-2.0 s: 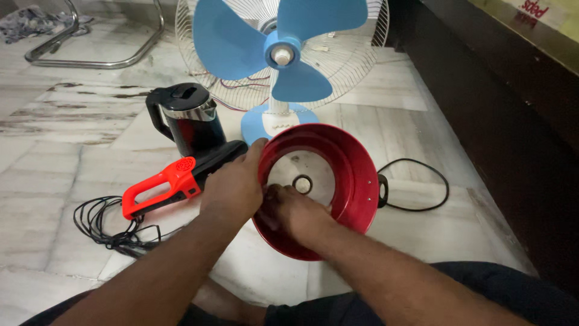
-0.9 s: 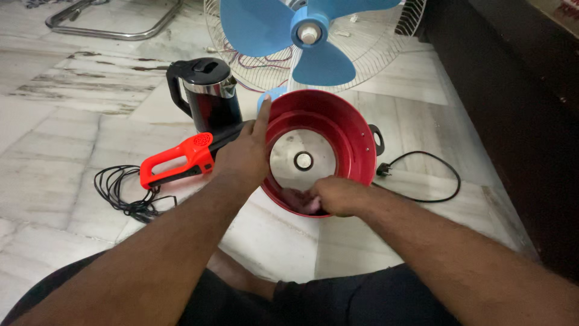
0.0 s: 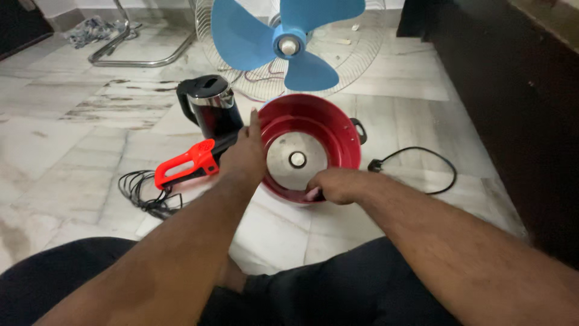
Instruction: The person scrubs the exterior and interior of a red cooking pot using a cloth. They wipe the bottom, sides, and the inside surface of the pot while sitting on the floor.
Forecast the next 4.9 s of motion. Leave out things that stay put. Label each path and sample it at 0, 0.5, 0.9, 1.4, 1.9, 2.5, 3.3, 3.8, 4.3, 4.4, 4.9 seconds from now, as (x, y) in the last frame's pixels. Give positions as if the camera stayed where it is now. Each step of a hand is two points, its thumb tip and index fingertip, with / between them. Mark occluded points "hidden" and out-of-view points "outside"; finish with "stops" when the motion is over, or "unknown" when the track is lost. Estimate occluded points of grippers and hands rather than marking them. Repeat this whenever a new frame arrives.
red electric cooking pot: (306, 149) (316, 144) (318, 133) (297, 131) (290, 146) (286, 146) (271, 129) (280, 122) (292, 108) (286, 116) (294, 138)
mauve fringed cloth: (306, 194) (318, 181) (313, 175) (294, 154) (309, 167) (330, 123) (348, 119) (364, 128) (361, 137) (358, 127) (354, 127)
left hand: (257, 151)/(249, 108) (268, 135)/(273, 92) (269, 127)/(271, 79) (246, 131)/(246, 93) (239, 138)/(239, 108) (243, 131)/(246, 109) (296, 134)/(291, 137) (264, 86)/(269, 91) (224, 90)/(234, 86) (216, 109)/(232, 105) (230, 139)/(252, 137)
right hand: (317, 194)/(310, 197) (343, 175)/(315, 176) (323, 171)/(307, 169) (309, 148)/(298, 142) (318, 158)/(315, 164) (344, 113)/(338, 109) (367, 97)/(360, 102) (386, 102)/(376, 109) (362, 118)/(347, 119) (358, 109)/(344, 106) (346, 112)/(341, 106)

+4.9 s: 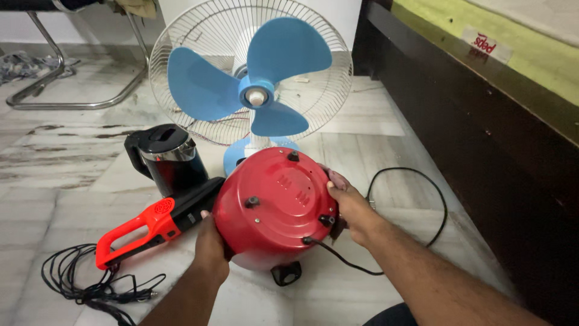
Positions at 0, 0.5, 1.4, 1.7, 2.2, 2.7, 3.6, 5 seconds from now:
red electric cooking pot: (275, 208) (276, 219) (266, 226) (267, 226) (258, 230) (262, 231) stops
mauve fringed cloth: (337, 195) (333, 203) (315, 204) (318, 204) (288, 205) (281, 194) (282, 201) (275, 206)
left hand: (205, 213)/(230, 207) (214, 218)/(239, 213) (211, 213)/(230, 213) (217, 189)/(235, 186) (262, 215)/(270, 196) (237, 215)/(243, 193) (231, 216)/(239, 211) (240, 214)/(237, 221)
right hand: (327, 181)/(321, 171) (323, 192)/(319, 181) (312, 204)/(314, 180) (314, 201)/(312, 179) (253, 259)/(251, 240) (264, 217)/(264, 189) (257, 234)/(258, 188) (280, 240)/(270, 213)

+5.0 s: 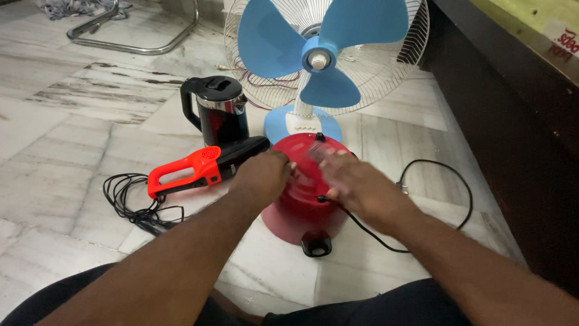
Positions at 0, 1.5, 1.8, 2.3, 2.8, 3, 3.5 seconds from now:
mauve fringed cloth: (330, 163) (298, 183) (294, 186) (295, 150) (288, 153) (290, 141) (287, 143)
left hand: (290, 166)/(284, 172) (268, 151)/(273, 149) (274, 161)/(277, 155) (284, 175)/(278, 145) (285, 183)/(261, 133) (287, 183)/(259, 132) (290, 182)/(266, 127)
right hand: (331, 195)/(322, 169) (281, 226)/(264, 192) (297, 215)/(259, 207) (292, 166)/(278, 136) (283, 172)/(270, 146) (295, 160)/(271, 136) (288, 161)/(277, 150)

